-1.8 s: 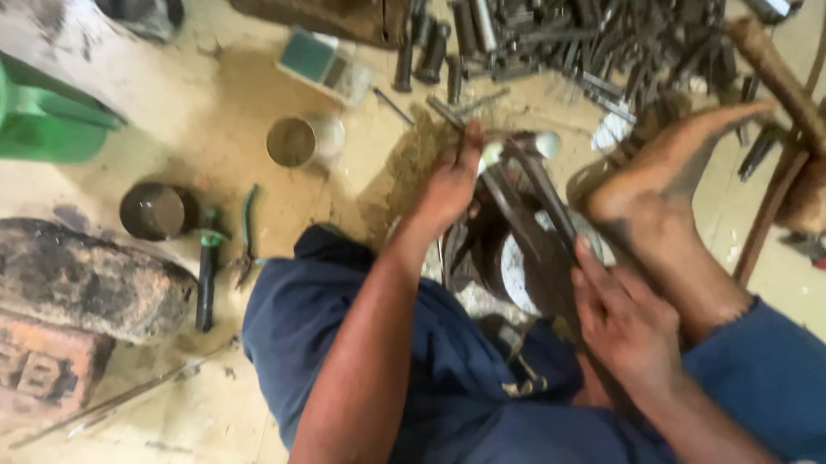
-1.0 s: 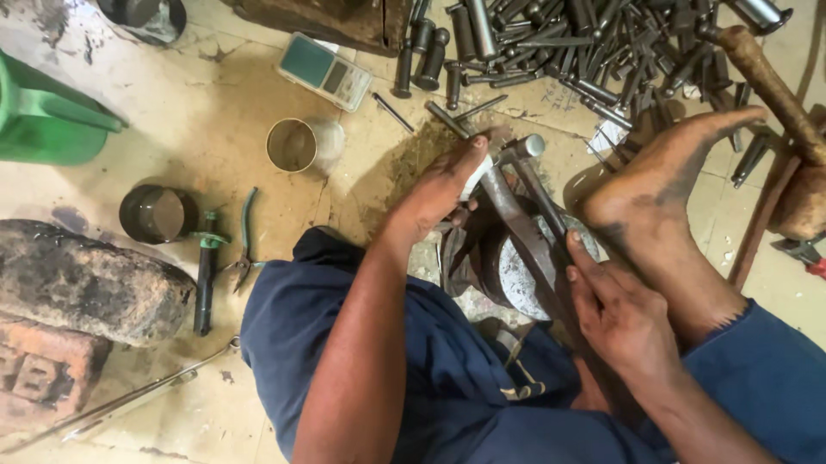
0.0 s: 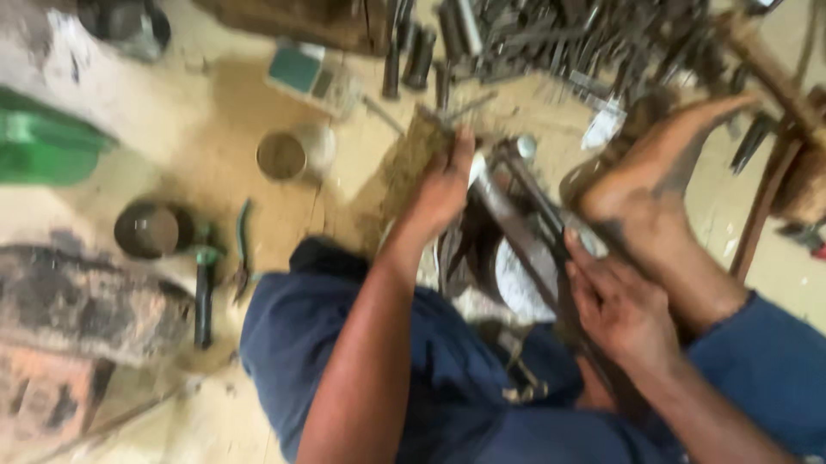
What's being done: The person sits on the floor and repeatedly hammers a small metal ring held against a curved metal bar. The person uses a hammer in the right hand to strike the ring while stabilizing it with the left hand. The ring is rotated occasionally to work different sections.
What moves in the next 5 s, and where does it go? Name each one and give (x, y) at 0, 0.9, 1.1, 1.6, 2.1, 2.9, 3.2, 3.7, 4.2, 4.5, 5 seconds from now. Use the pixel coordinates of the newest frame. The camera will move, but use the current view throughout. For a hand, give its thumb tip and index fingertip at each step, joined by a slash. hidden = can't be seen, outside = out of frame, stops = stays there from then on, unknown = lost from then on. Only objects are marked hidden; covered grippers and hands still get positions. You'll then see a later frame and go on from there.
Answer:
small metal hammer: (539, 200) (530, 212) (529, 207) (529, 213) (531, 207) (546, 215) (565, 209) (576, 209) (574, 204) (603, 212) (605, 319)
silver metal ring: (476, 166) (479, 169) (466, 177) (475, 179) (476, 171) (473, 183) (475, 174) (474, 177) (495, 168) (475, 177) (482, 189)
left hand: (466, 138)/(446, 151) (467, 143)/(465, 155) (466, 151)/(470, 160) (462, 138)/(467, 155) (464, 140)/(464, 160) (460, 156)/(451, 142) (458, 151)/(450, 150) (459, 149)/(448, 148) (487, 155)/(476, 154) (475, 169)/(484, 153) (473, 168)/(501, 154)
right hand: (574, 275)/(572, 244) (571, 287)/(564, 252) (570, 285)/(563, 251) (574, 288)/(567, 254) (575, 290)/(569, 251) (587, 283)/(589, 250) (598, 264)/(602, 230) (602, 269)/(605, 237) (600, 274)/(610, 237) (611, 290)/(621, 257) (631, 389)/(620, 342)

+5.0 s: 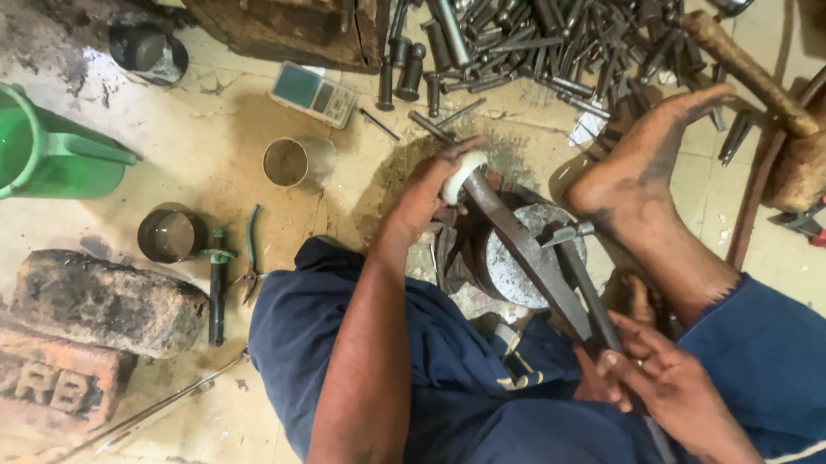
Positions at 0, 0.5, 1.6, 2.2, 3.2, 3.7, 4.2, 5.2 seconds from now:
small metal hammer: (589, 296) (546, 220) (529, 189) (505, 196) (513, 194) (518, 199) (501, 202) (515, 190)
silver metal ring: (462, 174) (462, 173) (460, 163) (460, 166) (454, 166) (455, 173) (449, 179) (451, 151)
left hand: (451, 154)/(479, 142) (449, 141)/(483, 154) (445, 139)/(446, 137) (446, 147)/(447, 152) (448, 128)/(450, 127) (446, 133)/(463, 133) (449, 141)/(461, 129) (441, 130)/(468, 128)
right hand: (614, 361)/(604, 319) (576, 292)/(584, 251) (554, 247)/(554, 213) (550, 267)/(539, 235) (552, 251)/(546, 217) (550, 244)/(545, 205) (549, 262)/(539, 223) (563, 266)/(565, 229)

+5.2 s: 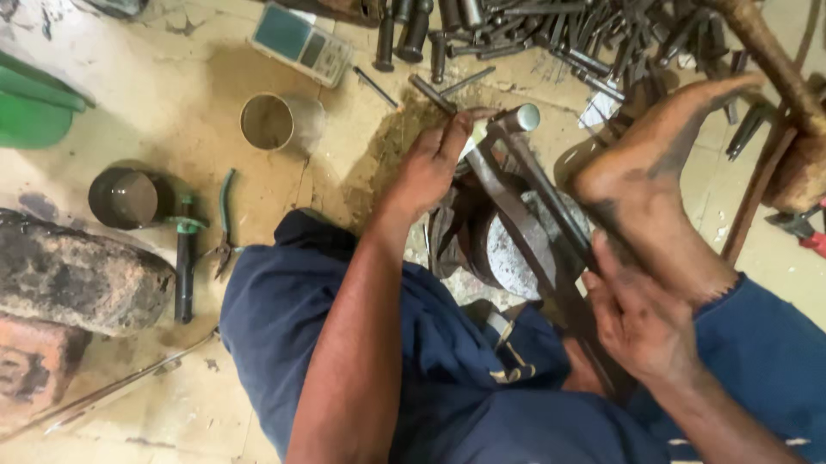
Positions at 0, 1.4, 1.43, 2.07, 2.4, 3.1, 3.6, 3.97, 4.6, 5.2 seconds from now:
small metal hammer: (546, 188) (545, 186) (545, 192) (548, 196) (544, 196) (548, 188) (550, 184) (546, 194) (542, 197) (566, 204)
silver metal ring: (474, 137) (474, 139) (473, 145) (477, 140) (471, 146) (476, 138) (475, 137) (478, 149) (478, 143) (479, 155)
left hand: (466, 113)/(494, 111) (463, 132)/(473, 124) (465, 126)/(479, 118) (466, 111)/(499, 120) (461, 112)/(489, 117) (465, 120)/(466, 115) (463, 118)/(467, 127) (474, 111)/(505, 122) (472, 109)/(505, 123) (480, 109)/(497, 113)
right hand: (591, 275)/(602, 237) (589, 278)/(586, 244) (589, 273)/(586, 238) (591, 275)/(591, 241) (593, 278)/(595, 245) (593, 276)/(589, 245) (596, 278)/(595, 247) (596, 275)/(597, 238) (592, 278)/(591, 247) (612, 264)/(618, 232)

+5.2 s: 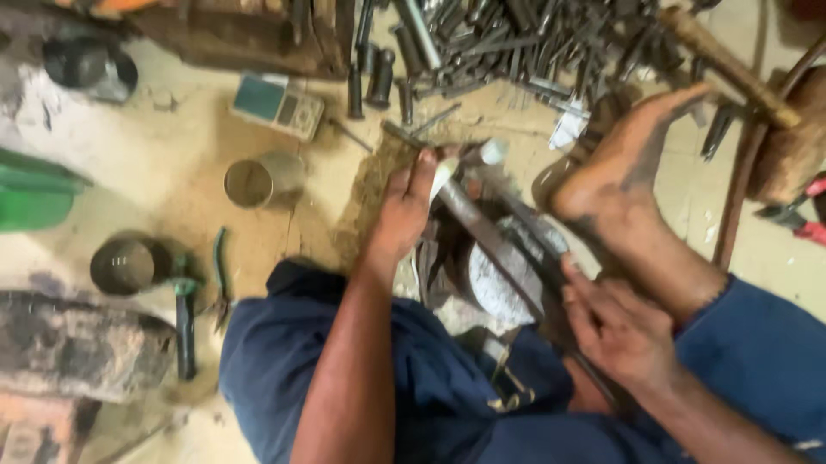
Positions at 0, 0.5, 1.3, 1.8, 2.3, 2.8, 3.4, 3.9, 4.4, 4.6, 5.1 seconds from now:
small metal hammer: (521, 215) (503, 207) (515, 204) (535, 195) (536, 196) (524, 210) (528, 193) (524, 206) (541, 191) (539, 197) (532, 202)
silver metal ring: (441, 175) (438, 175) (446, 156) (449, 145) (447, 152) (445, 160) (455, 148) (450, 154) (451, 148) (446, 162) (445, 166)
left hand: (433, 134)/(456, 134) (430, 134)/(449, 126) (431, 130)/(442, 149) (423, 141)/(431, 154) (423, 154)/(431, 163) (429, 149)/(436, 161) (436, 123)/(471, 131) (433, 139)/(465, 145) (431, 144)/(439, 156) (433, 140)/(426, 150) (431, 138)/(430, 139)
right hand: (573, 269)/(570, 238) (567, 273)/(558, 240) (579, 290)/(565, 289) (578, 274)/(578, 247) (581, 275)/(579, 247) (579, 283)/(572, 264) (577, 270)/(578, 236) (578, 279)/(579, 281) (584, 270)/(584, 243) stops

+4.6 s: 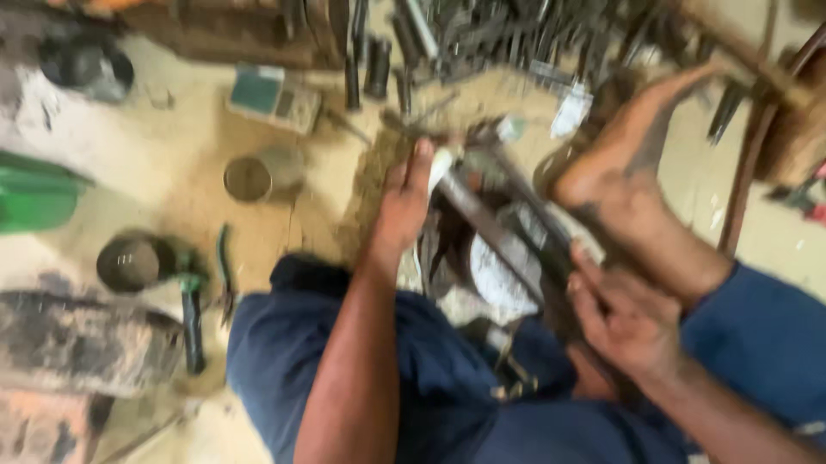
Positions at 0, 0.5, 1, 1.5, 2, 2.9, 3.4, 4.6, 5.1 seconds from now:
small metal hammer: (532, 198) (525, 204) (517, 214) (520, 212) (583, 240) (584, 218) (523, 202) (523, 198) (510, 209)
left hand: (426, 143)/(421, 153) (424, 142)/(424, 142) (423, 140)/(417, 134) (423, 149)/(424, 140) (400, 125)/(455, 152) (412, 135)/(453, 135) (422, 134)/(460, 143) (426, 136)/(435, 132) (427, 140)/(452, 135)
right hand: (578, 268)/(580, 237) (576, 272)/(575, 239) (573, 274)/(566, 247) (573, 270)/(571, 244) (649, 342)/(637, 298) (605, 280)/(605, 236) (570, 251)/(562, 224) (580, 248)/(567, 219) (567, 255)/(556, 229)

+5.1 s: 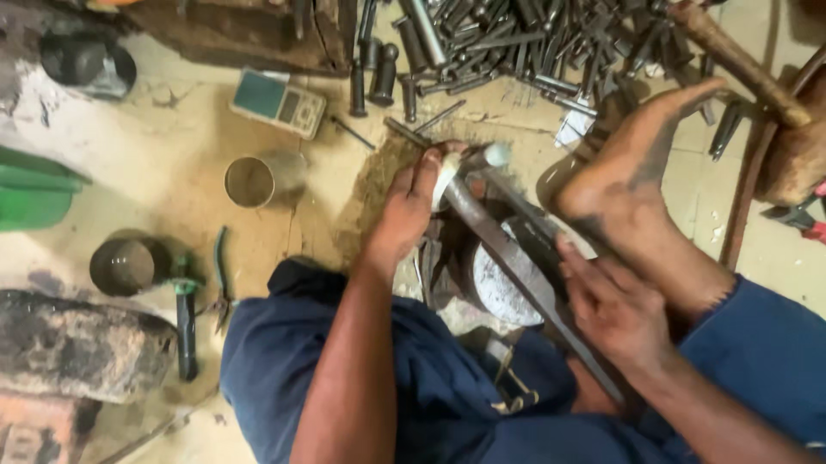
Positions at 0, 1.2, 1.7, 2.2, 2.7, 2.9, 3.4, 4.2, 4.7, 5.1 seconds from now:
small metal hammer: (520, 206) (508, 199) (535, 191) (548, 191) (544, 196) (528, 205) (532, 198) (512, 200) (537, 197) (518, 205)
silver metal ring: (445, 175) (447, 165) (454, 145) (453, 149) (458, 150) (451, 166) (450, 161) (444, 163) (455, 155) (445, 170)
left hand: (438, 133)/(462, 129) (430, 119)/(440, 126) (431, 139)/(460, 145) (431, 142)/(450, 143) (437, 150)/(439, 146) (436, 130)/(444, 124) (435, 133)/(449, 127) (427, 141)/(436, 133) (435, 132)/(471, 139) (434, 130)/(466, 130)
right hand: (576, 254)/(567, 227) (564, 264)/(554, 230) (579, 259)/(575, 230) (589, 259)/(588, 230) (585, 257)/(582, 232) (579, 259)/(572, 233) (583, 246)/(579, 222) (569, 261)/(556, 232) (579, 262)/(576, 229) (573, 256)/(568, 229)

